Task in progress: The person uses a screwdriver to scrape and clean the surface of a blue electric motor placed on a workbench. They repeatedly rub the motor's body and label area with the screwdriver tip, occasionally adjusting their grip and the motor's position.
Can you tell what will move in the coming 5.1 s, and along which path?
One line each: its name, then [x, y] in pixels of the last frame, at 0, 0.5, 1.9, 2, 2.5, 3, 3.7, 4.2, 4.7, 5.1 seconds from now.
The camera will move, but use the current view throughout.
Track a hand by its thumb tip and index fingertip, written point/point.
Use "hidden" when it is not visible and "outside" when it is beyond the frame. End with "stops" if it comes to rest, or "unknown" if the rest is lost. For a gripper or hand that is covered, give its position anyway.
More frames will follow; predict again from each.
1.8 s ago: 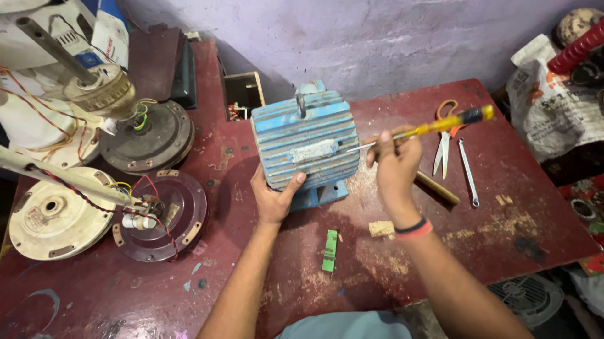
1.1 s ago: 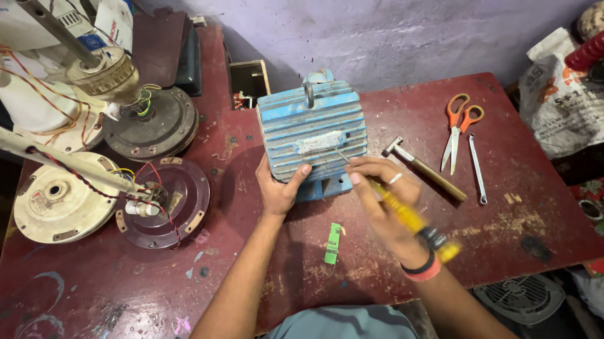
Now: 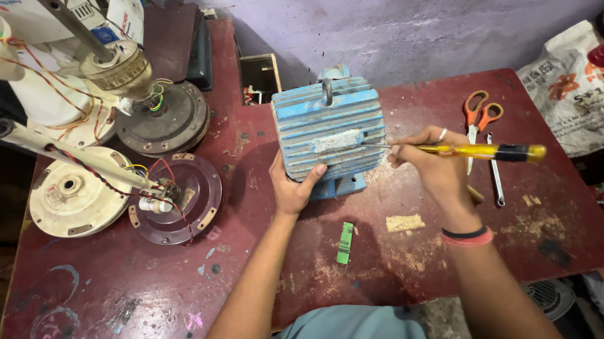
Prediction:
yellow and black screwdriver: [458, 151] [460, 139] [460, 199] [460, 200] [452, 196] [357, 195] [340, 194] [441, 165] [431, 145] [424, 152]
left hand: [324, 164]/[307, 142] [324, 163]/[307, 142] [323, 163]/[307, 140] [323, 163]/[305, 140] [323, 165]/[306, 144] [337, 203]/[341, 182] [319, 209]/[328, 188] [337, 169]/[307, 115] [333, 164]/[306, 126] [336, 162]/[309, 125]
right hand: [398, 143]/[400, 144] [397, 143]/[403, 142] [434, 202]/[433, 200] [434, 205]/[432, 200] [425, 200]/[421, 199] [372, 220]/[371, 208] [362, 205]/[350, 188] [408, 162]/[408, 155] [401, 149]/[407, 144] [391, 154]/[397, 154]

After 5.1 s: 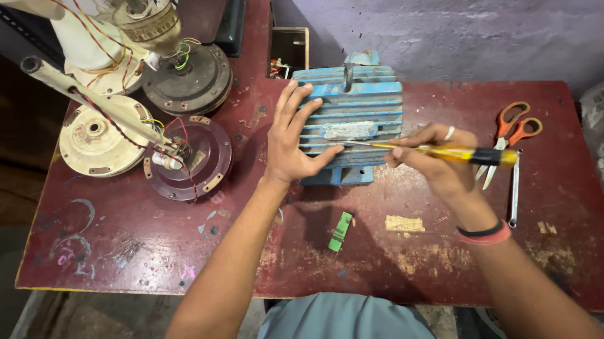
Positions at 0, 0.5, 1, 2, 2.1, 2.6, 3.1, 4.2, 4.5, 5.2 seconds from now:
yellow and black screwdriver: [434, 152] [416, 149] [417, 153] [418, 152] [412, 156] [424, 151] [420, 146] [414, 162] [423, 157] [416, 142]
right hand: [399, 148]/[406, 149] [391, 145]/[395, 147] [388, 149]/[388, 152] [389, 148]/[392, 151] [385, 150]/[387, 151] [396, 146]/[400, 150] [388, 141]/[391, 145] [383, 156]/[384, 157] [391, 149]/[393, 152] [385, 141]/[389, 143]

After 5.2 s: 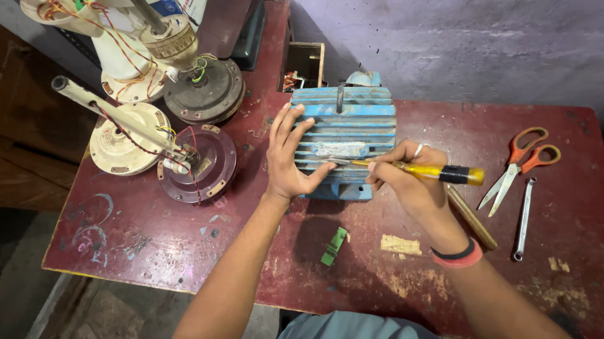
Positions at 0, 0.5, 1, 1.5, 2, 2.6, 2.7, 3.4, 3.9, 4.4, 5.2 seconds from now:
yellow and black screwdriver: [408, 168] [395, 176] [386, 184] [380, 180] [399, 177] [399, 169] [393, 173] [391, 170] [403, 175] [408, 178] [497, 191]
left hand: [335, 162]/[310, 121] [336, 163]/[311, 122] [334, 163]/[311, 122] [334, 164]/[311, 123] [337, 163]/[311, 122] [335, 163]/[310, 122] [334, 163]/[310, 123] [335, 162]/[309, 120] [328, 164]/[299, 134] [302, 162]/[298, 143] [299, 159]/[299, 152]
right hand: [377, 164]/[380, 167] [370, 169]/[373, 171] [360, 178]/[366, 178] [355, 172]/[357, 176] [372, 169]/[376, 170] [370, 163]/[373, 166] [359, 165]/[364, 168] [354, 163]/[359, 168] [368, 171]/[370, 171] [379, 166]/[384, 170] [471, 188]/[481, 197]

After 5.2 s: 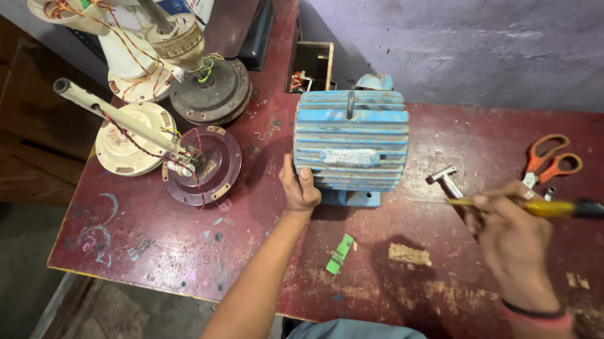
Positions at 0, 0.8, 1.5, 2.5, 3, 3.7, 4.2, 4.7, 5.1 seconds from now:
yellow and black screwdriver: [514, 205] [497, 224] [426, 232] [226, 151] [223, 139] [227, 139] [236, 145] [234, 153] [227, 146]
left hand: [307, 167]/[306, 158] [306, 171]/[305, 153] [375, 239]/[389, 223] [270, 154]/[270, 151] [274, 150]/[272, 149] [280, 151]/[277, 150] [286, 153]/[282, 153] stops
right hand: [486, 201]/[496, 210] [476, 219]/[475, 219] [397, 238]/[401, 222] [387, 208]/[388, 210] [388, 210]/[388, 213] [387, 209]/[386, 214] [388, 209]/[389, 212] [385, 209]/[386, 216] [388, 208]/[391, 212]

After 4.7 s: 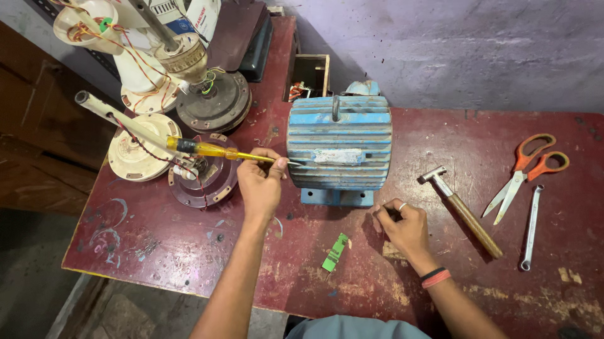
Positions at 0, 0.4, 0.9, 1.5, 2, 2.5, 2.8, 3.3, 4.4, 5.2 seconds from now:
yellow and black screwdriver: [231, 154] [225, 148] [233, 152] [263, 190] [425, 197] [414, 168] [399, 169] [389, 171] [384, 167] [369, 159]
left hand: [281, 156]/[276, 157] [281, 156]/[276, 157] [284, 157]/[277, 158] [304, 181]/[307, 173] [326, 184]/[323, 165] [289, 112]/[305, 113] [303, 105]/[322, 111] [305, 105]/[313, 107] [303, 107]/[317, 104] [302, 110]/[314, 103]
right hand: [379, 208]/[379, 215] [381, 206]/[384, 210] [380, 206]/[384, 210] [390, 207]/[391, 201] [445, 206]/[451, 192] [436, 163]/[443, 160] [420, 165]/[429, 166] [412, 165]/[419, 168] [393, 153]/[398, 162] [389, 141]/[396, 154]

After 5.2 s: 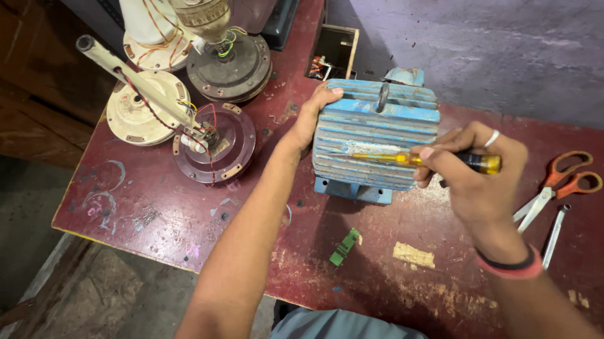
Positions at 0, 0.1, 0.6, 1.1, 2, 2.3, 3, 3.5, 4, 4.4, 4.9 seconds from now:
yellow and black screwdriver: [412, 159] [414, 161] [423, 174] [419, 174] [444, 190] [437, 191] [381, 187] [416, 213] [453, 255] [498, 229] [516, 194]
right hand: [440, 143]/[447, 158] [442, 147]/[447, 161] [447, 171]/[462, 171] [429, 171]/[444, 163] [398, 169]/[410, 180] [392, 170]/[405, 181] [351, 169]/[362, 179] [377, 187]/[387, 198] [420, 207]/[427, 217] [453, 194]/[464, 207] [461, 184]/[477, 185]

